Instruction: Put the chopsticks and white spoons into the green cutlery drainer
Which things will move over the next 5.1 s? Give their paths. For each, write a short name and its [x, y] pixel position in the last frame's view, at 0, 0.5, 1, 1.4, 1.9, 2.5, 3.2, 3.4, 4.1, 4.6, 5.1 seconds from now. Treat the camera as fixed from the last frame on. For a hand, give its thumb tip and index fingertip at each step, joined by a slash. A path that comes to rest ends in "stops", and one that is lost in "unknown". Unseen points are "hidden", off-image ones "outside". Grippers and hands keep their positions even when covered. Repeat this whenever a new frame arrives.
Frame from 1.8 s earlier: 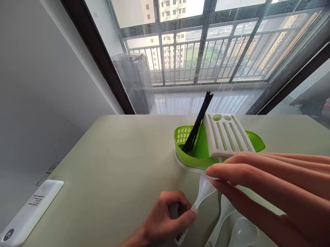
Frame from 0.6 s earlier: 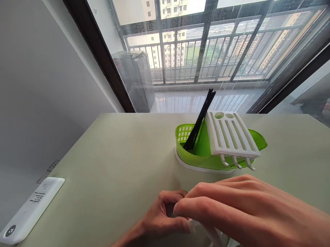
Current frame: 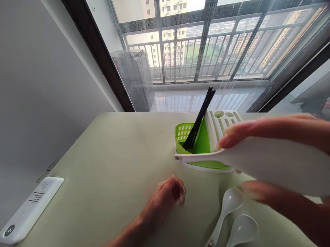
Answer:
white plastic spoon: [207, 181] [210, 148] hidden hidden hidden hidden hidden hidden hidden hidden hidden
white plastic spoon: [241, 232] [241, 232] [241, 232] [241, 232] [241, 232] [241, 232] [234, 232] [231, 230] [227, 229] [229, 232] [239, 238]
white plastic spoon: [224, 212] [224, 212] [224, 212] [224, 212] [224, 212] [224, 209] [222, 212] [220, 209] [218, 210] [214, 206] [212, 207]
left hand: [173, 177]/[183, 195] [175, 178]/[182, 198] [175, 178]/[182, 197] [175, 177]/[181, 196] [190, 194]/[185, 206] outside outside [213, 244]/[212, 239] [200, 219]/[208, 218] [200, 221]/[210, 220] [198, 224]/[206, 223]

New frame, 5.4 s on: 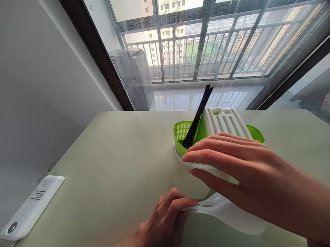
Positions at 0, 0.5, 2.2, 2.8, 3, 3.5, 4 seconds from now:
white plastic spoon: [227, 213] [212, 200] [195, 176] [220, 129] [209, 132] [203, 130] [193, 142]
left hand: [184, 212]/[194, 207] [174, 206]/[184, 198] [167, 199]/[168, 186] [185, 209]/[192, 199] [187, 208]/[194, 199] [190, 212]/[199, 204] [191, 213]/[199, 206]
right hand: [199, 174]/[185, 169] [200, 186]/[187, 175] [200, 191]/[187, 162] [210, 139]/[210, 114] [207, 141]/[206, 115] [209, 140]/[195, 122] [194, 149]/[178, 133]

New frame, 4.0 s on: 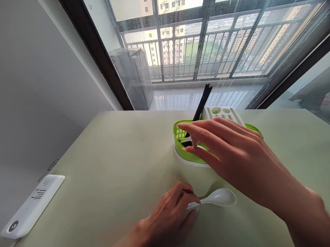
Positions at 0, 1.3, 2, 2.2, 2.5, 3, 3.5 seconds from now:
left hand: [191, 211]/[199, 204] [196, 210]/[202, 206] [197, 210]/[202, 206] [197, 211]/[202, 206] [198, 210]/[203, 207] [198, 214]/[203, 207] [200, 214]/[203, 209]
right hand: [195, 146]/[179, 131] [190, 154]/[174, 146] [192, 154]/[175, 147] [193, 155]/[175, 146] [193, 155]/[175, 146] [193, 156]/[176, 148] [192, 156]/[175, 149]

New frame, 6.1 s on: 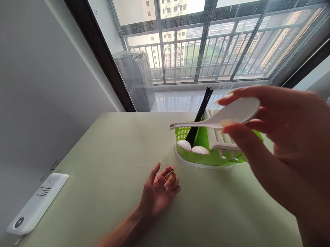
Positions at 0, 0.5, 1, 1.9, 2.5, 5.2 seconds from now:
white plastic spoon: hidden [227, 113] [196, 136] [197, 140] [198, 142] [174, 135]
left hand: [162, 163]/[172, 170] [164, 164]/[172, 170] [164, 164]/[172, 171] [166, 165]/[173, 171] [167, 166]/[173, 171] [169, 174]/[174, 177]

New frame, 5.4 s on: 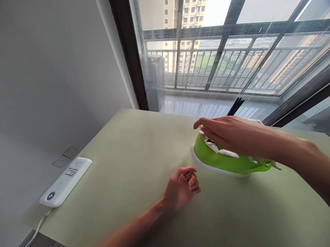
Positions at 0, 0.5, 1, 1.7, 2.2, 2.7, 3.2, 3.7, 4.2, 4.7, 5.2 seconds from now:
white plastic spoon: [203, 134] [247, 124] stops
green cutlery drainer: [235, 154] [235, 154] [235, 154] [235, 154] [235, 154] [250, 146] [277, 142] [277, 139] stops
left hand: [191, 170]/[194, 173] [190, 168]/[194, 172] [187, 166]/[193, 170] [186, 163]/[191, 166] [185, 165]/[183, 172] [185, 166]/[183, 165] [187, 167]/[185, 166] [187, 165]/[189, 167] [188, 164]/[190, 168] [187, 162]/[189, 166] [187, 162]/[187, 166]
right hand: [204, 133]/[196, 131] [215, 188]/[204, 195] [201, 189]/[199, 196] [198, 177]/[195, 181] [190, 168]/[183, 151] [208, 153]/[204, 138] [243, 144]/[230, 139] [228, 148]/[221, 151] [220, 152]/[225, 163] [220, 152]/[228, 163] [219, 152]/[228, 163]

